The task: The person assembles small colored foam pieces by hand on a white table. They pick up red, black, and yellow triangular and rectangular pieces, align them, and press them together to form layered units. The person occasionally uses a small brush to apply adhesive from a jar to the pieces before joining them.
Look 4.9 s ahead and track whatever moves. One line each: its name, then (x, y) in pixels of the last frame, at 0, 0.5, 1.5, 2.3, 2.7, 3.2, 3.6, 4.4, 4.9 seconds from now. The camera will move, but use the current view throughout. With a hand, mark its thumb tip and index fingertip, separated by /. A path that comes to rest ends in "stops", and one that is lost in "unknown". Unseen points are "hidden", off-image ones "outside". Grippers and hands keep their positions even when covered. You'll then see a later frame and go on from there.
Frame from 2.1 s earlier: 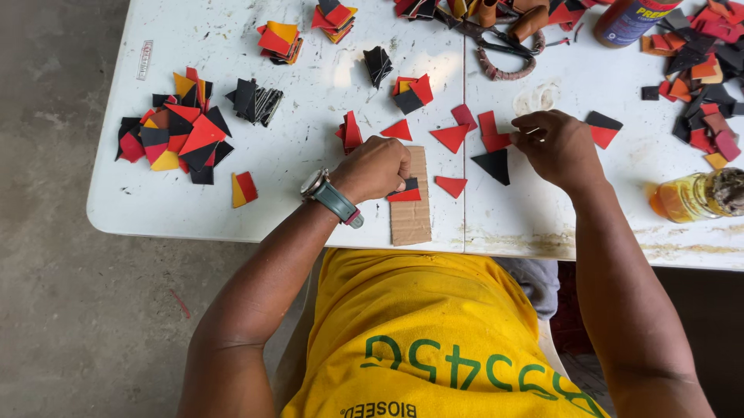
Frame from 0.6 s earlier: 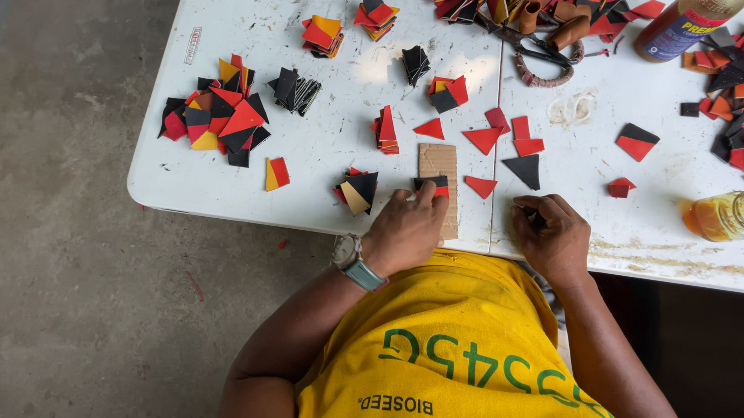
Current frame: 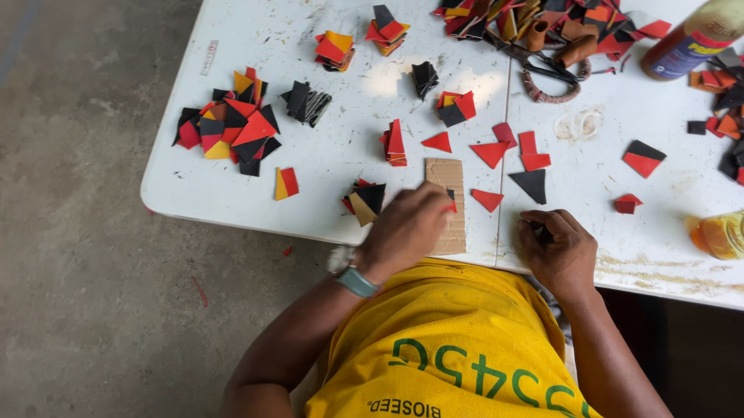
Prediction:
large stack of black foam pieces: (307, 103) (310, 111) (322, 118) (509, 224) (572, 239) (592, 220) (581, 217) stops
small black foam piece: hidden hidden hidden hidden hidden hidden (589, 205) (660, 211) (467, 197)
left hand: (446, 215)/(446, 205) (312, 94)/(296, 110) (335, 117)/(315, 104) (498, 246)/(514, 211) (574, 251)/(586, 234) (570, 218)/(590, 175) (547, 246)/(572, 220) (545, 231)/(565, 189) (436, 202)/(437, 184)
right hand: (523, 224)/(525, 217) (523, 229)/(526, 220) (529, 191)/(534, 181) (581, 211)/(588, 199) (647, 246)/(661, 235) (646, 209)/(635, 201) (593, 217)/(606, 203) (659, 211)/(662, 209) (479, 204)/(480, 190)

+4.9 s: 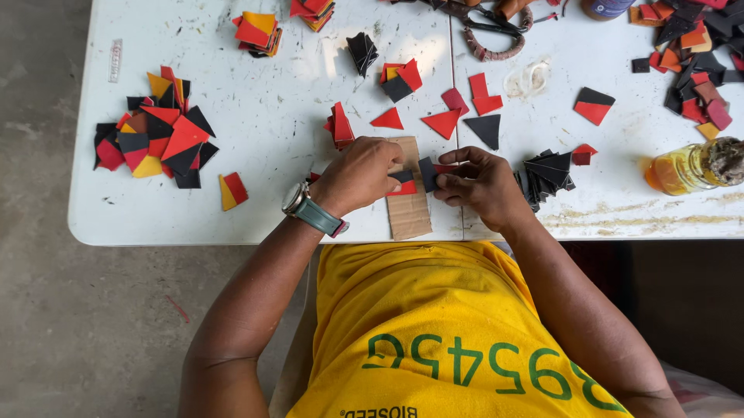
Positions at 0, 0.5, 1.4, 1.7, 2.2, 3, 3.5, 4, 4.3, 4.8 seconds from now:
red and black foam piece: (402, 182) (399, 179) (399, 181) (400, 181) (399, 183) (441, 190) (436, 195) (431, 185) (419, 181) (411, 163)
small black foam piece: (428, 174) (422, 174) (420, 179) (420, 179) (426, 180) (457, 193) (456, 197) (451, 180) (444, 179) (440, 162)
left hand: (397, 184)/(395, 165) (397, 191)/(400, 171) (395, 185)/(401, 173) (395, 184)/(400, 172) (407, 191)/(402, 173) (450, 208)/(454, 181) (444, 215)/(448, 180) (444, 202)/(440, 166) (433, 190)/(436, 173) (426, 171)/(424, 138)
right hand: (441, 180)/(440, 164) (432, 175)/(435, 171) (430, 182)/(435, 180) (431, 183)/(436, 181) (435, 186)/(434, 172) (469, 196)/(455, 188) (462, 213)/(450, 193) (454, 199)/(452, 181) (450, 195)/(449, 183) (447, 172)/(443, 158)

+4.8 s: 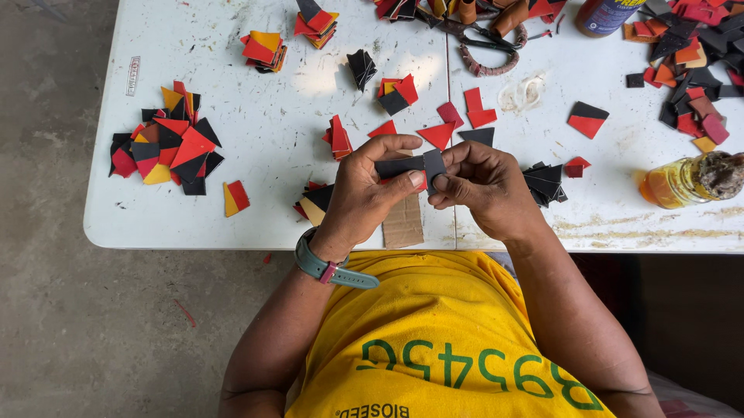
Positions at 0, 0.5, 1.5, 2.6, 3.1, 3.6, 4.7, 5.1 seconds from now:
red and black foam piece: (401, 170) (404, 179) (418, 192) (397, 187) (404, 195) (405, 192) (394, 193) (395, 194)
small black foam piece: (435, 170) (435, 177) (443, 196) (433, 183) (432, 196) (423, 188) (407, 185) (409, 188)
left hand: (420, 178)/(419, 146) (422, 184)/(421, 157) (427, 185)/(433, 180) (413, 199)/(402, 165) (411, 186)/(415, 186) (409, 189)/(402, 184) (398, 203)/(394, 192) (401, 203)/(395, 189)
right hand: (441, 178)/(438, 166) (433, 185)/(440, 178) (447, 185)/(444, 181) (441, 196)/(434, 188) (436, 188)/(433, 187) (427, 191)/(429, 179) (409, 223)/(397, 183) (411, 222)/(396, 181)

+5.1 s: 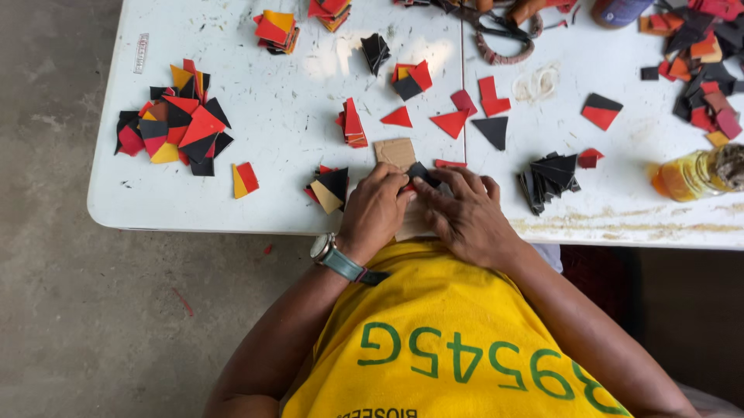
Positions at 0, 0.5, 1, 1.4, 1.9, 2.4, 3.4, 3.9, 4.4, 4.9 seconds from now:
red and black foam piece: (409, 180) (405, 175) (409, 178) (411, 182) (185, 110) (179, 119) stops
small black foam piece: (423, 174) (420, 164) (427, 170) (428, 172) (203, 104) hidden hidden hidden hidden hidden
brown cardboard strip: (407, 195) (407, 195) (407, 195) (407, 195) (406, 187) (413, 178) (401, 160) (401, 160) (401, 160) (409, 180)
black and tan foam piece: (330, 190) (330, 190) (330, 190) (330, 190) (330, 190) (330, 190) (348, 192) (335, 186) (323, 188) (399, 173)
left hand: (414, 190)/(408, 176) (412, 191)/(406, 179) (414, 190)/(399, 164) (414, 195)/(407, 175) (193, 105)/(177, 93) (324, 185)/(311, 155) (352, 205)/(345, 191) (345, 199)/(341, 192) (323, 182)/(321, 172) (400, 161)/(396, 154)
right hand: (425, 209)/(410, 166) (425, 209)/(411, 167) (440, 218)/(439, 188) (429, 219)/(423, 170) (418, 243)/(417, 200) (435, 236)/(428, 207) (358, 211)/(336, 153) (356, 208)/(341, 145) (368, 218)/(351, 187) (417, 232)/(417, 210)

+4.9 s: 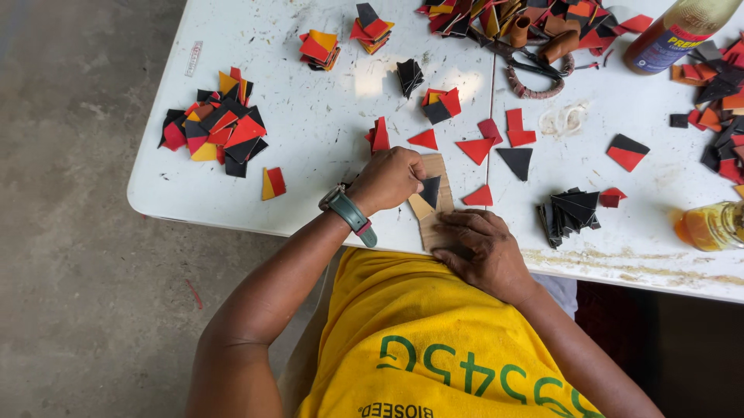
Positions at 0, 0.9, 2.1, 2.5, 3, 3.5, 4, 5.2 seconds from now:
black and tan foam piece: (425, 196) (431, 200) (429, 203) (429, 203) (429, 203) (429, 203) (429, 203) (435, 184)
red triangular foam piece: (475, 149) (475, 149) (475, 149) (475, 149) (475, 151) (473, 188) (455, 203) hidden
left hand: (425, 185)/(422, 178) (428, 189)/(426, 182) (438, 160)/(462, 132) (430, 171)/(469, 127) (427, 183)/(449, 141) (425, 181)/(444, 145) (428, 175)/(443, 145) (426, 204)/(432, 198)
right hand: (437, 256)/(439, 234) (441, 255)/(444, 238) (449, 255)/(456, 249) (474, 238)/(478, 225) (481, 155)/(491, 143) (480, 184)/(477, 156) (460, 200)/(460, 176) (472, 230)/(467, 218)

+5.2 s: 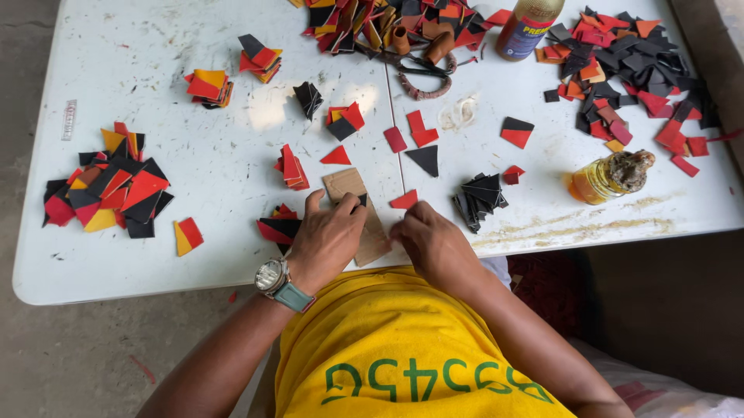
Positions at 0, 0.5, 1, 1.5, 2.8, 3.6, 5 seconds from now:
black and tan foam piece: (358, 202) (356, 217) (356, 217) (356, 217) (367, 212) (365, 216) (377, 224)
red triangular foam piece: hidden (406, 218) (400, 211) (385, 216) (385, 213) (397, 218) (397, 218)
left hand: (354, 223)/(359, 216) (339, 217)/(341, 203) (366, 286)/(368, 269) (368, 282)/(356, 233) (362, 236)/(367, 222) (371, 206)/(369, 188) (460, 169)/(467, 154)
right hand: (400, 241)/(393, 230) (422, 231)/(419, 220) (414, 229)/(413, 212) (401, 226)/(406, 212) (400, 223)/(398, 212) (615, 205)/(738, 167) (577, 192)/(596, 169)

